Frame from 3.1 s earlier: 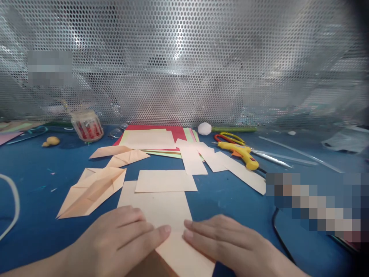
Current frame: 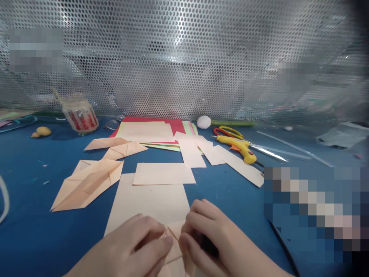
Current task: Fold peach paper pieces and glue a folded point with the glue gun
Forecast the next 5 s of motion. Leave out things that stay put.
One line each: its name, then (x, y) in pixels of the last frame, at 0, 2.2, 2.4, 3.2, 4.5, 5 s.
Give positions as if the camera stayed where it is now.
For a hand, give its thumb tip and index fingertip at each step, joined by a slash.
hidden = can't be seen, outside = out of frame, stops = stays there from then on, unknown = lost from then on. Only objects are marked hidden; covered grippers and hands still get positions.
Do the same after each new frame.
folded peach paper piece: (174, 252) hidden hidden (144, 276) (159, 221) (157, 220)
yellow hot glue gun: (239, 147) (239, 147) (239, 147) hidden hidden (201, 208)

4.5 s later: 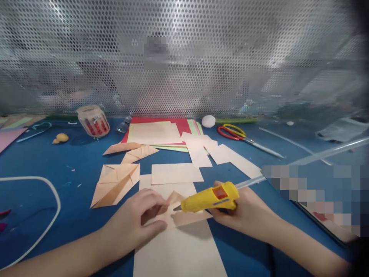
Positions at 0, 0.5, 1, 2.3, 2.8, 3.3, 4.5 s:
folded peach paper piece: (180, 213) (178, 212) (178, 210) (177, 207) stops
yellow hot glue gun: hidden (215, 206) (222, 216) (234, 214) (231, 210) (224, 213) (226, 216)
left hand: (162, 217)/(165, 213) (164, 217)/(170, 209) (163, 214)/(170, 211) (160, 213)/(162, 218) (159, 214)/(161, 220) (157, 216)/(147, 220) (157, 214)/(149, 218)

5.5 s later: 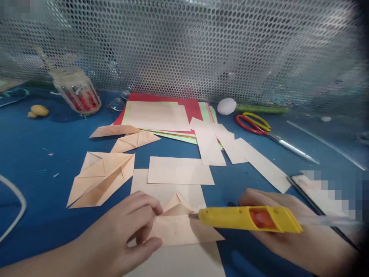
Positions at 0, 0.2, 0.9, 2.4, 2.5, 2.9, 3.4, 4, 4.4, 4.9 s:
yellow hot glue gun: (251, 219) (250, 223) (239, 228) hidden (266, 146) (261, 155) stops
left hand: (150, 231)/(136, 241) (150, 231)/(136, 242) (149, 232)/(160, 219) (150, 228)/(176, 215) (149, 227)/(177, 216) (151, 229)/(176, 219) (152, 243)/(176, 240) (152, 238)/(178, 236) (161, 246)/(181, 229) (161, 239)/(180, 229)
right hand: (242, 209)/(247, 221) (238, 209)/(244, 221) (229, 215)/(225, 218) unknown

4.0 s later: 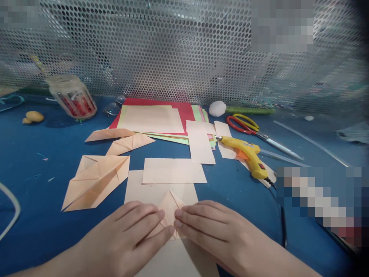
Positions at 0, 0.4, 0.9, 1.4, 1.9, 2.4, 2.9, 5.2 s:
folded peach paper piece: (171, 215) (170, 216) (170, 215) (170, 213) (171, 213) (171, 214) (166, 209) (71, 227)
left hand: (145, 233)/(171, 232) (154, 241)/(174, 226) (155, 235)/(174, 225) (158, 247)/(172, 234) (162, 256)/(173, 235) (151, 239)/(176, 232) (140, 223)/(163, 214) unknown
right hand: (194, 240)/(173, 227) (195, 246)/(172, 228) (202, 246)/(169, 222) (197, 242)/(168, 221) (202, 244)/(167, 222) (190, 239)/(180, 205) (200, 244)/(195, 214) unknown

